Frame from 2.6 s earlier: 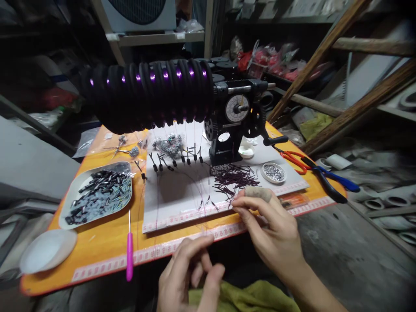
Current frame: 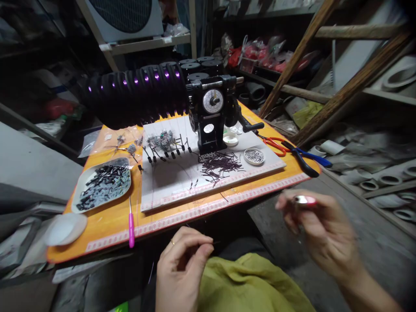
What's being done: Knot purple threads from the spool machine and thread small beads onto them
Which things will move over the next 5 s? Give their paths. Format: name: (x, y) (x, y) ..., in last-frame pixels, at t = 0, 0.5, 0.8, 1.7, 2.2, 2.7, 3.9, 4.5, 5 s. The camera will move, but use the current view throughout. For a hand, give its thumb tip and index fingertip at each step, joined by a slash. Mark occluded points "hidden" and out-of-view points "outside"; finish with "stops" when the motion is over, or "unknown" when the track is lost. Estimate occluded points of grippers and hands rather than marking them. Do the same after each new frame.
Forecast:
red-topped orange lighter: (304, 205) (227, 246) (223, 248) (238, 248) (224, 251) (220, 254) (239, 234) (220, 233) (254, 217)
short dark purple cord piece: (214, 243) (207, 247) (205, 245) (210, 251) (206, 245) (208, 247) (213, 254) (220, 250) (206, 251)
left hand: (209, 242)/(211, 248) (198, 249)/(203, 250) (198, 247)/(203, 247) (202, 249)/(207, 255) (198, 246)/(204, 249) (200, 248)/(206, 251) (208, 258)/(212, 267) (215, 251)/(217, 250) (204, 251)/(202, 256)
right hand: (295, 206)/(283, 195) (226, 223)/(231, 266) (220, 226)/(225, 267) (233, 250)/(216, 259) (221, 230)/(227, 270) (217, 233)/(223, 276) (215, 240)/(217, 246) (219, 243)/(217, 251) (257, 215)/(239, 205)

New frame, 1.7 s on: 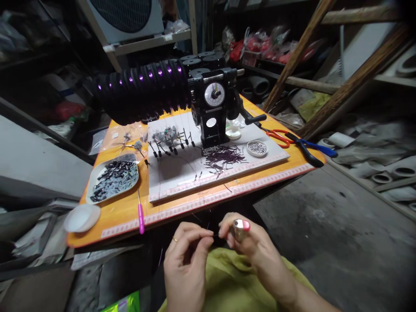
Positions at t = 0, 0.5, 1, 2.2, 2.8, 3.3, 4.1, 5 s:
red-topped orange lighter: (240, 230) (228, 235) (224, 238) (242, 218) (224, 218) (256, 203) (266, 173) (266, 173)
short dark purple cord piece: (215, 235) (211, 231) (213, 233) (217, 237) (224, 233) (210, 233) (208, 233) (197, 245)
left hand: (207, 234)/(212, 239) (204, 232)/(209, 234) (205, 233)/(211, 236) (213, 241)/(216, 248) (220, 234)/(221, 232) (209, 234)/(207, 238) (207, 232)/(206, 235) (258, 301)/(181, 200)
right hand: (236, 231)/(221, 242) (225, 217)/(231, 253) (221, 219)/(227, 258) (219, 224)/(221, 230) (223, 226)/(221, 235) (259, 201)/(242, 194) (207, 235)/(206, 238) (198, 247)/(193, 249)

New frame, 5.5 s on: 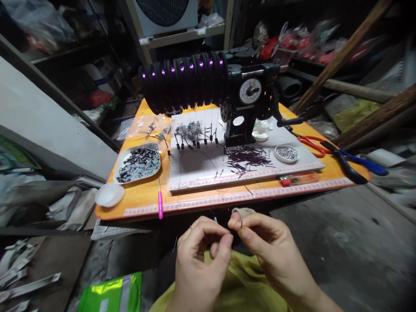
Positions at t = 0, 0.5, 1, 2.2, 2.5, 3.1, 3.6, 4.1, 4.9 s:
pink-handled needle tool: (160, 201) (160, 201) (160, 201) (160, 201) (160, 201) (160, 201) (160, 198) (157, 213) hidden
short dark purple cord piece: (238, 225) (233, 228) (233, 233) (232, 238) (233, 239) (235, 241) (231, 231) (226, 233) (264, 220)
left hand: (226, 235)/(230, 244) (227, 233)/(229, 238) (231, 235)/(232, 239) (230, 248)/(231, 249) (230, 249)/(231, 250) (229, 251)/(230, 254) (162, 210)/(161, 200) (144, 209)/(149, 196) (240, 255)/(232, 248)
right hand: (237, 229)/(236, 229) (244, 224)/(244, 219) (236, 229)/(240, 221) (234, 235)/(236, 226) (235, 236)/(237, 227) (236, 240)/(236, 230) (232, 232)/(231, 217) (225, 235)/(226, 222) (264, 220)/(265, 204)

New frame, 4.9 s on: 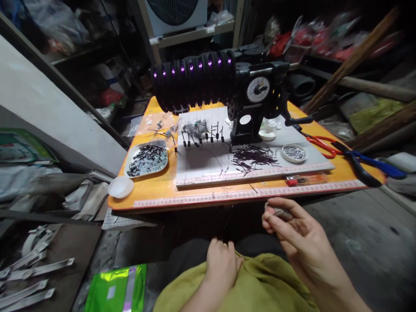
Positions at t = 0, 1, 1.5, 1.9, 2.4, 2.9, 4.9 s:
pink-handled needle tool: hidden (215, 277) (215, 270) (215, 264) (214, 257) (206, 240) hidden
short dark purple cord piece: (268, 215) (247, 227) (252, 231) (249, 232) (234, 247) (225, 237) (253, 215)
left hand: (242, 250)/(234, 243) (220, 262)/(225, 263) unknown
right hand: (267, 215)/(269, 200) (246, 230)/(242, 215) (248, 235)/(250, 221) (243, 235)/(249, 220) (241, 254)/(230, 222) (230, 252)/(227, 234) (257, 219)/(253, 221)

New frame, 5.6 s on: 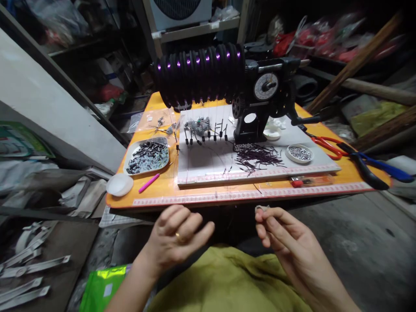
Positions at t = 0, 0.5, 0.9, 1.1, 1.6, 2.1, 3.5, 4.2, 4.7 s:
short dark purple cord piece: (262, 216) (264, 220) (267, 221) (264, 225) (248, 229) (254, 233) (261, 224) stops
fine purple thread: hidden (220, 211) (214, 196) (217, 212) (241, 222) (232, 218) (234, 207) (233, 214) (228, 223)
left hand: (191, 216)/(210, 219) (219, 228)/(233, 233) (226, 236)/(237, 237) (230, 251)/(244, 254) (235, 224)/(241, 225) (226, 221)/(230, 221) (222, 209)/(230, 214) (227, 212)/(230, 217) (221, 218)/(227, 224)
right hand: (266, 219)/(262, 217) (267, 222)/(264, 221) (268, 222)/(264, 223) (266, 227)/(262, 228) (254, 240)/(255, 239) (257, 234)/(255, 236) (265, 225)/(260, 225) stops

